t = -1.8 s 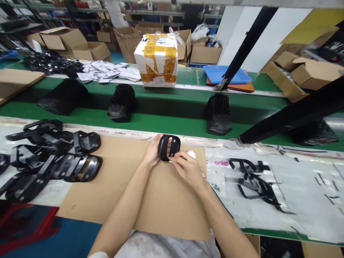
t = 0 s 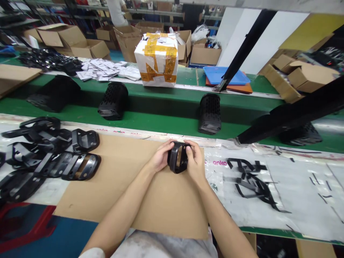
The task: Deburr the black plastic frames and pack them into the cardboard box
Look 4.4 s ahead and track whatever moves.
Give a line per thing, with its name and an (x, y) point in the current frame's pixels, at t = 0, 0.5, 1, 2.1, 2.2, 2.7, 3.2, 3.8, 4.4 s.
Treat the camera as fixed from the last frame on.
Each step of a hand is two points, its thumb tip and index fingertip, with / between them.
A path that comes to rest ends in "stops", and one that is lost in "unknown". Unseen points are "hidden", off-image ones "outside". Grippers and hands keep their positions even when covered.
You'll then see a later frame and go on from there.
black oval plastic frame: (178, 157) (182, 157) (191, 153) (189, 155) (189, 154) (188, 156) (185, 157) (182, 158) (184, 158)
black U-shaped plastic handle: hidden hidden (183, 146) (181, 149) (180, 149) (179, 152) (176, 155) stops
left hand: (175, 142)/(177, 143) (180, 146)/(183, 145) (185, 155)/(184, 151) (186, 159)/(187, 153) (185, 159)/(187, 153) (183, 153)/(187, 148) (179, 145)/(182, 146) (180, 148)/(183, 146) (179, 149)/(180, 147)
right hand: (188, 147)/(184, 141) (193, 145)/(188, 143) (203, 143)/(198, 141) (200, 143)/(195, 141) (199, 143)/(194, 141) (196, 143)/(192, 142) (194, 144)/(189, 142) stops

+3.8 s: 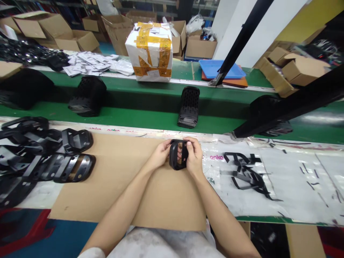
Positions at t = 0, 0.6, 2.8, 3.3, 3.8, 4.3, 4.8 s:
black oval plastic frame: (179, 154) (182, 154) (186, 155) (183, 153) (173, 159) (173, 158) (169, 144)
black U-shaped plastic handle: (173, 151) (173, 151) (174, 152) (179, 145) (160, 148) (157, 153) (160, 144)
left hand: (177, 145)/(180, 143) (176, 145)/(177, 143) (173, 136)/(176, 147) (179, 155)/(177, 158) unknown
right hand: (190, 140)/(185, 139) (191, 140)/(185, 139) (191, 139)/(185, 138) (194, 143)/(191, 140) (176, 152)/(181, 137) (175, 152)/(172, 153) (200, 178)/(199, 168)

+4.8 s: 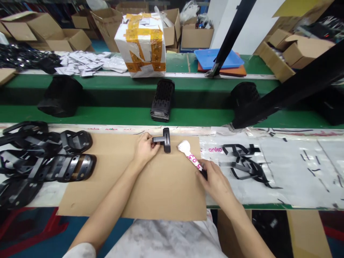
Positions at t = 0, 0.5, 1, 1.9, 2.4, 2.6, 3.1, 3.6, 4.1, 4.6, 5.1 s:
black oval plastic frame: (167, 140) (168, 140) (171, 140) (172, 141) (173, 145) (173, 146) (174, 151) (185, 171) (181, 156) (177, 142) (176, 141)
black U-shaped plastic handle: (157, 140) (159, 139) (161, 139) (163, 140) (162, 141) (162, 141) (161, 143) (175, 167) (172, 149) (168, 137) (167, 139)
hammer with white-wrapped head: (195, 161) (181, 163) (191, 160) (183, 164) (203, 165) (202, 167) (198, 165) (201, 157) (195, 145) (196, 168) (189, 165)
left hand: (157, 142)/(152, 148) (157, 142)/(154, 147) (159, 142)/(157, 144) (160, 142)/(159, 143) unknown
right hand: (199, 171)/(198, 161) (185, 168)/(179, 166) (190, 171)/(188, 158) (186, 172)/(183, 161) (200, 171)/(196, 161) (201, 175)/(194, 165) (182, 179)/(187, 162) (189, 162)/(192, 167) (186, 147)/(190, 153) (195, 177)/(192, 164) (189, 173)/(187, 157)

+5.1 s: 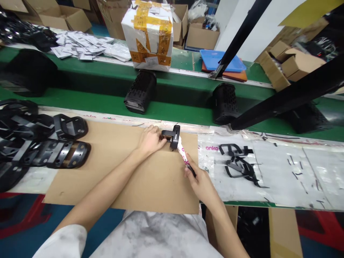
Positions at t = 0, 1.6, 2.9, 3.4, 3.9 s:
black oval plastic frame: (175, 137) (170, 144) (187, 145) (182, 144) (171, 148)
black U-shaped plastic handle: (166, 134) (153, 140) (178, 131) (175, 132) (159, 140)
hammer with white-wrapped head: (186, 161) (186, 154) (186, 154) (186, 154) hidden
left hand: (164, 138)/(161, 139) (170, 131)/(168, 136) (173, 141)/(163, 147) (171, 140)/(166, 149) (167, 132)/(168, 137)
right hand: (187, 168)/(185, 153) (185, 150)/(184, 138) (191, 135)/(190, 125) (191, 134)/(187, 129) (177, 140)/(176, 132)

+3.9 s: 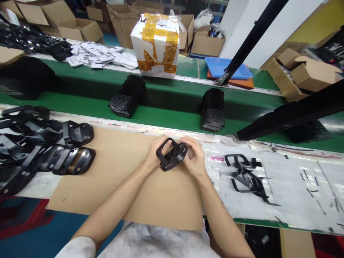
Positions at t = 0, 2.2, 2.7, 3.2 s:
black oval plastic frame: (174, 156) (13, 180) stops
left hand: (171, 141)/(171, 146) outside unknown

